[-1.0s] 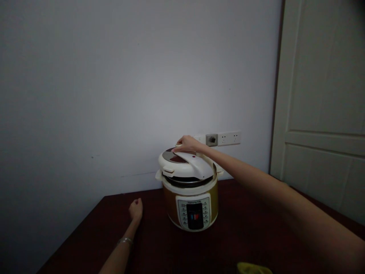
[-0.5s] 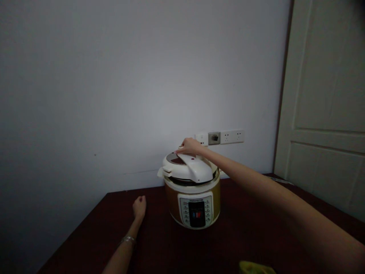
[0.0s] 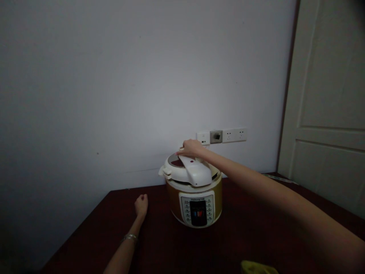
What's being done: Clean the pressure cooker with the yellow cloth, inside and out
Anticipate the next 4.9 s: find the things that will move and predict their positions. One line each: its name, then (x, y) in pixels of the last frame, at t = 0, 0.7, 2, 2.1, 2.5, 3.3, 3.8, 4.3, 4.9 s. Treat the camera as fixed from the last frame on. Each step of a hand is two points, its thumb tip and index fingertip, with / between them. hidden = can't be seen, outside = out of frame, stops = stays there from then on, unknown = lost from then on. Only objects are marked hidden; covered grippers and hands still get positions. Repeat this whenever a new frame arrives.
left hand: (145, 195)/(147, 199) (145, 195)/(148, 198) (146, 195)/(148, 199) (146, 195)/(148, 199) (146, 194)/(148, 199) (160, 148)/(161, 150) (196, 150)/(192, 144) (199, 150)/(195, 149) (201, 147)/(193, 148)
right hand: (175, 154)/(185, 149) (177, 152)/(185, 149) (179, 153)/(185, 151) (179, 153)/(186, 151) (179, 152)/(185, 151) (184, 142)/(185, 139) (225, 155)/(225, 161) (218, 157)/(219, 167) (211, 143)/(212, 145)

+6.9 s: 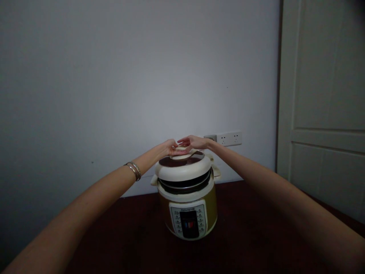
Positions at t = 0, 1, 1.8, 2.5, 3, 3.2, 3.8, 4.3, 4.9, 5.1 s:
white and maroon pressure cooker lid: (183, 165) (184, 172) stops
left hand: (178, 148)/(182, 146) (172, 155)/(176, 154) (142, 162)/(145, 164) (139, 177)/(142, 179) unknown
right hand: (185, 153)/(175, 143) (172, 161)/(172, 152) (174, 158)/(173, 155) (171, 159)/(176, 157) (172, 160)/(176, 156) (172, 161)/(176, 158) (218, 158)/(217, 164) (216, 163)/(215, 173) stops

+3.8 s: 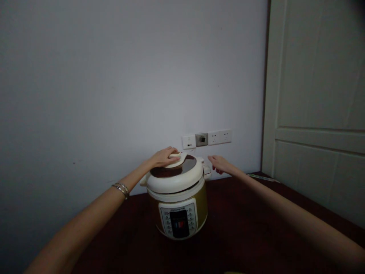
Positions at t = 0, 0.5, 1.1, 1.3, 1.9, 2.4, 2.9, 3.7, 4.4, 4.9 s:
white and maroon pressure cooker lid: (175, 173) (175, 172) (174, 171) (174, 172) (174, 172) (175, 172) (175, 172) (174, 172) (175, 169) (173, 164)
left hand: (179, 159)/(178, 154) (179, 156)/(176, 155) (178, 155)/(176, 155) (178, 155)/(176, 155) (178, 156)/(177, 155) (179, 157)/(177, 156) (177, 153)/(177, 151) (150, 172)/(148, 178) stops
right hand: (208, 156)/(208, 162) (206, 162)/(205, 171) (207, 162)/(204, 171) (207, 162)/(204, 171) (207, 162)/(205, 172) (207, 162)/(205, 172) (203, 158)/(206, 165) (160, 158)/(167, 155) (161, 154)/(167, 153) (160, 152)/(167, 150)

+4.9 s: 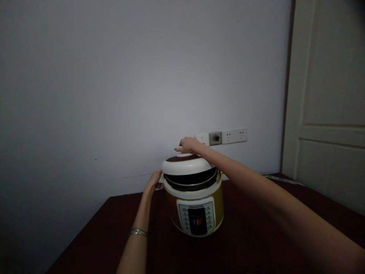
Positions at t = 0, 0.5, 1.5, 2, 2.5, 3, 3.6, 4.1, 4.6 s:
white and maroon pressure cooker lid: (188, 162) (186, 160) (185, 163) (188, 160) (189, 169) stops
left hand: (165, 170)/(163, 176) (163, 170)/(164, 176) (164, 164)/(169, 158) (162, 147)/(167, 142) (182, 156)/(179, 141) (187, 161)/(187, 146) (194, 155)/(192, 151) stops
right hand: (175, 150)/(181, 148) (173, 148)/(179, 147) (173, 148)/(179, 146) (175, 146)/(181, 144) (177, 154)/(179, 149) (179, 157)/(180, 150) (218, 147)/(218, 152) (216, 159)/(216, 167) (216, 159)/(216, 167)

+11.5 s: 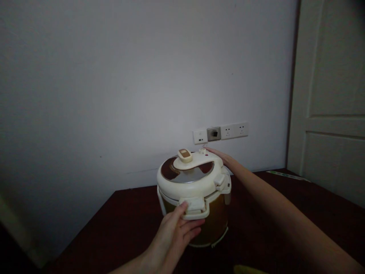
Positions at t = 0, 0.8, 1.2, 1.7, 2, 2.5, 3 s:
gold and white pressure cooker body: (196, 217) (204, 219) (203, 217) (196, 216) stops
left hand: (186, 205)/(195, 207) (173, 210)/(177, 201) (157, 192)/(164, 186) (151, 187)/(155, 183) (146, 184)/(154, 184) (152, 202)/(156, 201) (152, 202)/(156, 202)
right hand: (203, 149)/(199, 156) (214, 139)/(207, 150) (232, 144)/(227, 153) (233, 154)/(229, 158) (221, 156)/(219, 154) (178, 164)/(174, 156) (176, 162)/(178, 157)

